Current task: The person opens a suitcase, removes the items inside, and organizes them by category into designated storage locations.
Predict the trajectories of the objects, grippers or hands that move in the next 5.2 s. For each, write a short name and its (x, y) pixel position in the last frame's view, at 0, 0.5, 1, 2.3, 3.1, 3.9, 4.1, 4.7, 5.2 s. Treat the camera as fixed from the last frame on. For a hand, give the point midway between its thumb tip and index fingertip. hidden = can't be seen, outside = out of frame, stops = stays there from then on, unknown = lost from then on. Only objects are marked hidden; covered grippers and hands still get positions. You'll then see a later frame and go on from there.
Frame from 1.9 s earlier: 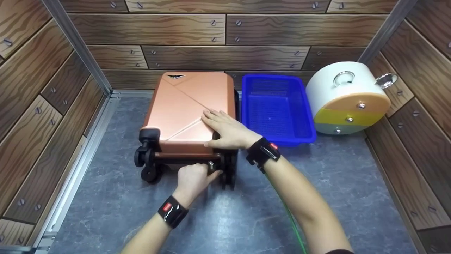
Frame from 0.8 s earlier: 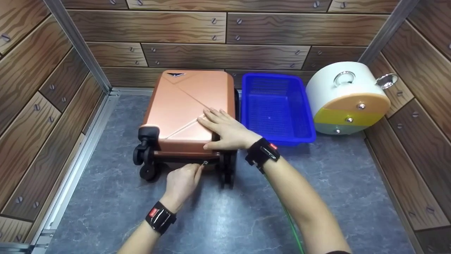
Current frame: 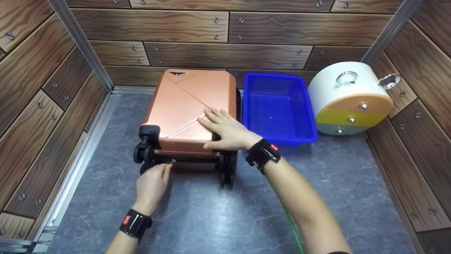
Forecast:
rose-gold hard-shell suitcase: (192, 118) (192, 118) (191, 117) hidden (190, 117) (190, 115) (189, 114) (181, 112) (173, 111)
left hand: (179, 169) (155, 168) (148, 150) (149, 116) (197, 148) (196, 147) (192, 146) (174, 137) (151, 126)

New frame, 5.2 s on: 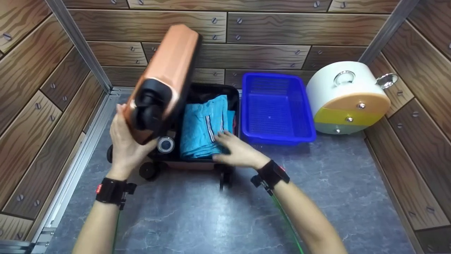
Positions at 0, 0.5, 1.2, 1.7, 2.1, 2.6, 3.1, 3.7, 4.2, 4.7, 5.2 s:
rose-gold hard-shell suitcase: (171, 111) (153, 113) (152, 116) (154, 118) stops
light blue folded garment with striped trim: (205, 128) (205, 128) (205, 128) (205, 128) (205, 128) (205, 128) (205, 128) (205, 128) (208, 127) (208, 125) (209, 119)
left hand: (149, 126) (114, 121) (89, 133) unknown
right hand: (220, 147) (223, 163) (225, 163) (227, 161) (228, 161) (228, 160) (236, 139) (235, 127) (234, 126) (230, 128) (232, 124)

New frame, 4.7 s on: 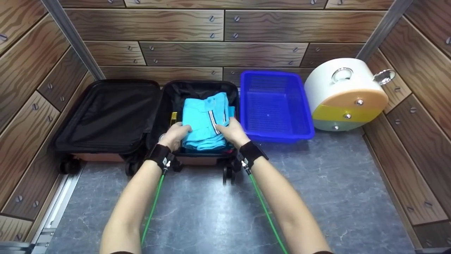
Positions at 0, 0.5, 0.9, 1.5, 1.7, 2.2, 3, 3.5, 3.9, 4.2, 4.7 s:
light blue folded garment with striped trim: (206, 122) (206, 116) (216, 103) (259, 99) (267, 100) (268, 104) (267, 111) (272, 115) stops
plain turquoise folded shirt: (232, 111) (232, 111) (232, 111) (232, 111) (232, 111) (232, 111) (232, 111) (232, 111) (232, 111) (211, 131) (211, 130)
left hand: (194, 130) (197, 125) (206, 114) (243, 110) (254, 111) (259, 112) (258, 111) (229, 111) (209, 125) (204, 136) (201, 144)
right hand: (228, 126) (230, 122) (239, 116) (278, 113) (287, 113) (290, 114) (290, 113) (260, 111) (242, 123) (236, 129) (234, 140)

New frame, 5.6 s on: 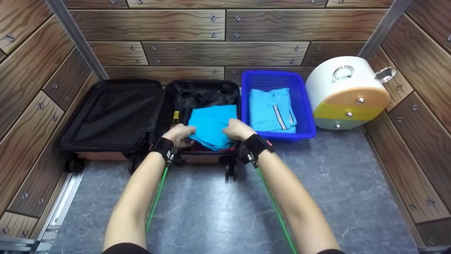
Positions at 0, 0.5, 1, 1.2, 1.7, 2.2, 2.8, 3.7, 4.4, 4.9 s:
plain turquoise folded shirt: (212, 127) (212, 127) (212, 125) (213, 123) (216, 110) (233, 101) (259, 103) (263, 112) (269, 114) (269, 114)
red folded shirt: (224, 150) (224, 150) (224, 150) (224, 150) (224, 150) (224, 150) (224, 150) (224, 150) (224, 150) (207, 129)
left hand: (200, 138) (202, 135) (200, 125) (201, 118) (207, 103) (225, 100) (252, 106) (250, 109) (211, 129) (207, 147)
right hand: (233, 135) (231, 129) (232, 128) (235, 125) (242, 111) (261, 104) (284, 109) (285, 113) (239, 122) (233, 130)

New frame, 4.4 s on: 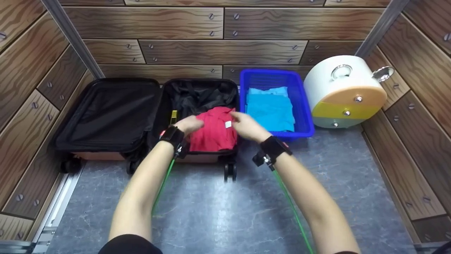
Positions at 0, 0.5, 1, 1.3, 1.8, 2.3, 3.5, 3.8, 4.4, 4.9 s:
red folded shirt: (214, 130) (213, 129) (214, 129) (212, 128) (209, 129) (208, 130) (210, 120) (217, 105) (249, 98) (264, 104)
left hand: (209, 129) (206, 146) (206, 141) (203, 140) (199, 140) (200, 139) (205, 119) (211, 105) (238, 104) (252, 112)
right hand: (238, 121) (232, 129) (231, 129) (227, 127) (222, 131) (223, 137) (230, 126) (240, 113) (271, 108) (286, 113)

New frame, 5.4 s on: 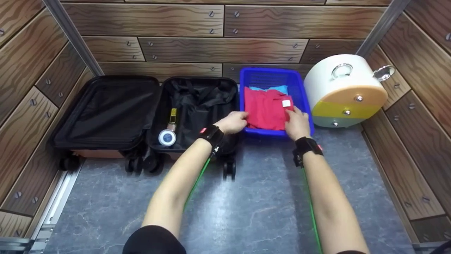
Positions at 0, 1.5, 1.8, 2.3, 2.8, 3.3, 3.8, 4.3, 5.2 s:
white round organizer with colored drawers: (345, 91) (345, 91) (345, 91) (343, 91) (344, 92) (345, 94) (348, 101) (350, 109) (358, 132)
left hand: (254, 125) (211, 149) (211, 152) stops
right hand: (291, 119) (340, 74) (346, 71) (343, 74) (347, 74) (348, 80) (350, 87) (358, 101) (356, 114)

